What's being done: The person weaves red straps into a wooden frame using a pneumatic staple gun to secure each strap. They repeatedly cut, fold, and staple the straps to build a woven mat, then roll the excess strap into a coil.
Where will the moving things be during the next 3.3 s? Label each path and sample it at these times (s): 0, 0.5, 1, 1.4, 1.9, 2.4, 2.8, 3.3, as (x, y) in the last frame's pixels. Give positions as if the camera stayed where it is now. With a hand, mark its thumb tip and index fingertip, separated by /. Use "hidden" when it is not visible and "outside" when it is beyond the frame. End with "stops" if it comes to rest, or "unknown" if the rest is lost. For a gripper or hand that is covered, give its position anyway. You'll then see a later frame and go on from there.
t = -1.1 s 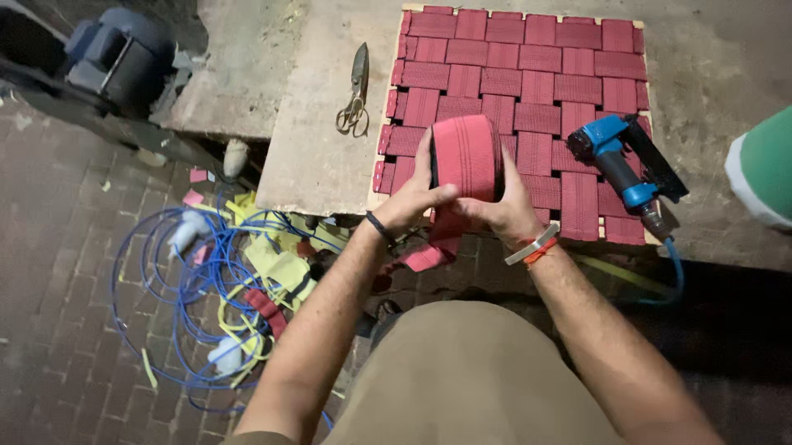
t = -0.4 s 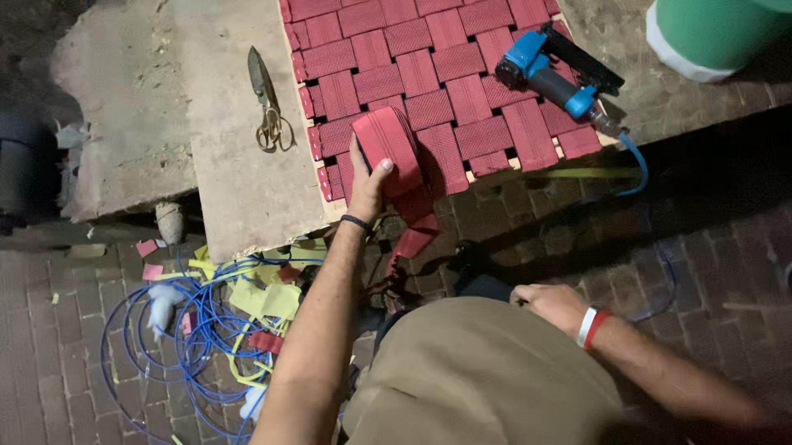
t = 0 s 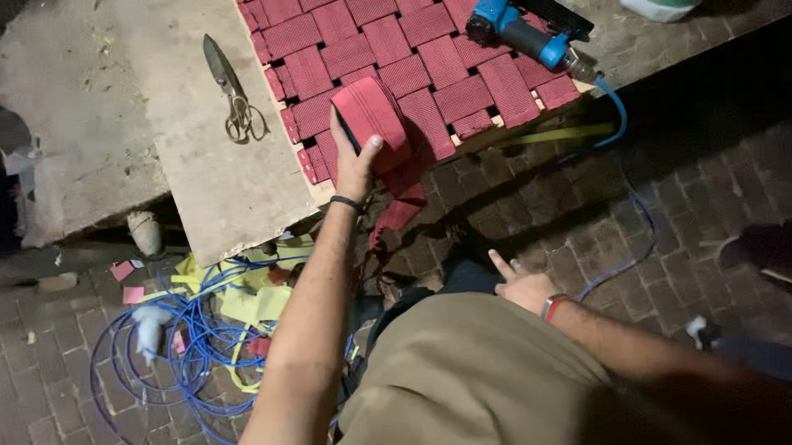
roll of red strap: (371, 122) (373, 125) (361, 128) (350, 130) (337, 139) (360, 144) (369, 148) (387, 144)
black smartphone: hidden hidden (550, 94) (582, 47) (583, 64) (558, 129) (566, 189) hidden
left hand: (378, 140)/(335, 106) (380, 142)/(338, 105) (363, 137)/(330, 106) (351, 142)/(325, 112) (332, 155)/(332, 135) (354, 164)/(346, 132) (362, 167)/(357, 133) (370, 155)/(401, 146)
right hand: (506, 297)/(508, 294) (598, 274)/(610, 282) (563, 124)/(546, 87) (627, 58)/(557, 49) (641, 20)/(554, 41) (618, 104)/(526, 103) (635, 171)/(544, 147) (535, 339)/(521, 334)

